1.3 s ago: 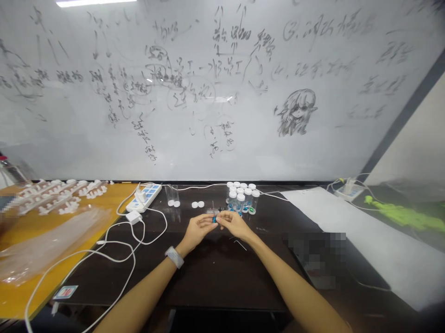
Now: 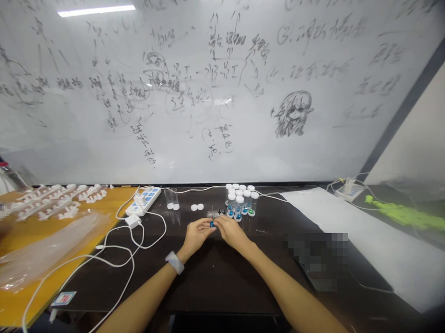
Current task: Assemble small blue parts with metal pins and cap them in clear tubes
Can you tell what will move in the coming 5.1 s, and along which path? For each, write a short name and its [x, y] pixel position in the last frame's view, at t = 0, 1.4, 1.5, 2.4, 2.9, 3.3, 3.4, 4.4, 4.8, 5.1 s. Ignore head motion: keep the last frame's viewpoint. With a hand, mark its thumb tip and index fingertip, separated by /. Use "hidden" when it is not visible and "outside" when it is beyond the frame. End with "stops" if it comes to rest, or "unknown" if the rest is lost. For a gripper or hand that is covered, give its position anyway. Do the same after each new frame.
thin metal hex key: hidden [240, 246] [240, 246] [226, 228] [217, 218] [216, 218] [216, 219] [217, 224] [217, 224] hidden
right hand: [216, 222]/[212, 226] [241, 248]/[240, 248] [241, 247]/[241, 248] [229, 233]/[226, 231] [217, 217]/[219, 217] [217, 216]/[220, 217] [217, 217]/[219, 217] [220, 222]/[220, 225] [218, 224]/[215, 225] [218, 224]/[215, 227]

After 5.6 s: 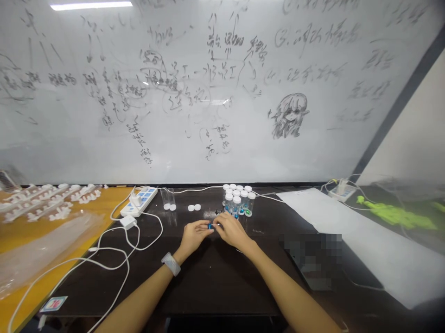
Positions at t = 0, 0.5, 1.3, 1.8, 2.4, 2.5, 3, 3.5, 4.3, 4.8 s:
thin metal hex key: hidden hidden hidden [213, 224] [212, 223] [212, 223] [211, 224] [209, 233] stops
small black fitting: [220, 212] [220, 212] [220, 212] [220, 212] [220, 212] [220, 212] [220, 212] [220, 212] [215, 216] [211, 222]
left hand: [213, 231]/[211, 223] [212, 230]/[210, 223] [212, 230]/[210, 222] [212, 230]/[209, 222] [210, 227]/[208, 220] [210, 227]/[208, 220] [209, 225]/[206, 221] [207, 222]/[204, 221] stops

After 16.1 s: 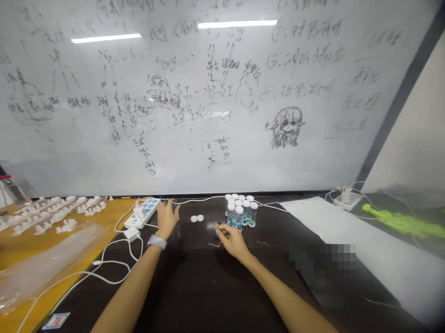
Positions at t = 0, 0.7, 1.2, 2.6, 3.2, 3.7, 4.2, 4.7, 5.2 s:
small blue part with metal pin: [217, 235] [219, 223] [214, 228] [206, 230] hidden hidden [199, 236] [198, 236] [198, 239]
thin metal hex key: [214, 245] [214, 245] [214, 245] [214, 245] [213, 246] [212, 247] [216, 226] hidden hidden
clear plastic tube: [174, 210] [198, 229] [202, 231] [206, 230] [204, 237] [203, 231] [207, 229] [205, 230] [198, 231]
left hand: [179, 206]/[176, 200] [204, 224]/[201, 217] [211, 235]/[210, 224] [211, 237]/[210, 225] [212, 241]/[215, 230] [209, 235]/[207, 224] [211, 238]/[209, 226] [211, 237]/[208, 226] [204, 232]/[200, 226]
right hand: [217, 230]/[216, 232] [224, 222]/[224, 221] [219, 226]/[221, 228] [217, 234]/[212, 230] [213, 241]/[207, 236] [216, 246]/[217, 248] [225, 226]/[218, 228] [220, 228]/[216, 228] [202, 225]/[199, 219]

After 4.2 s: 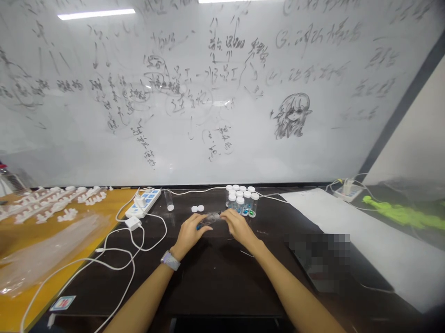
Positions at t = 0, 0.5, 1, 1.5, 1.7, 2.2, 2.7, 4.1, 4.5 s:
small blue part with metal pin: [200, 226] [198, 227] [199, 229] [202, 233] [208, 236] hidden hidden [247, 219] [246, 220]
clear plastic tube: [207, 219] [205, 220] [199, 221] [202, 222] [207, 226] [214, 230] [215, 230] [250, 211] [248, 212]
white round cap: [201, 208] [201, 208] [200, 208] [211, 212] [213, 215] [212, 215] [212, 216] [252, 200] [250, 201]
left hand: [212, 228]/[210, 217] [212, 227]/[208, 216] [205, 222]/[200, 216] [209, 228]/[204, 221] [215, 233]/[212, 224] [220, 234]/[220, 224] [219, 233]/[220, 225] [187, 231]/[191, 224] [184, 250]/[188, 243]
right hand: [226, 217]/[219, 218] [221, 219]/[217, 218] [202, 215]/[199, 209] [212, 218]/[212, 210] [214, 217]/[212, 209] [215, 218]/[208, 212] [215, 219]/[207, 212] [248, 207]/[251, 199] [247, 207]/[251, 198]

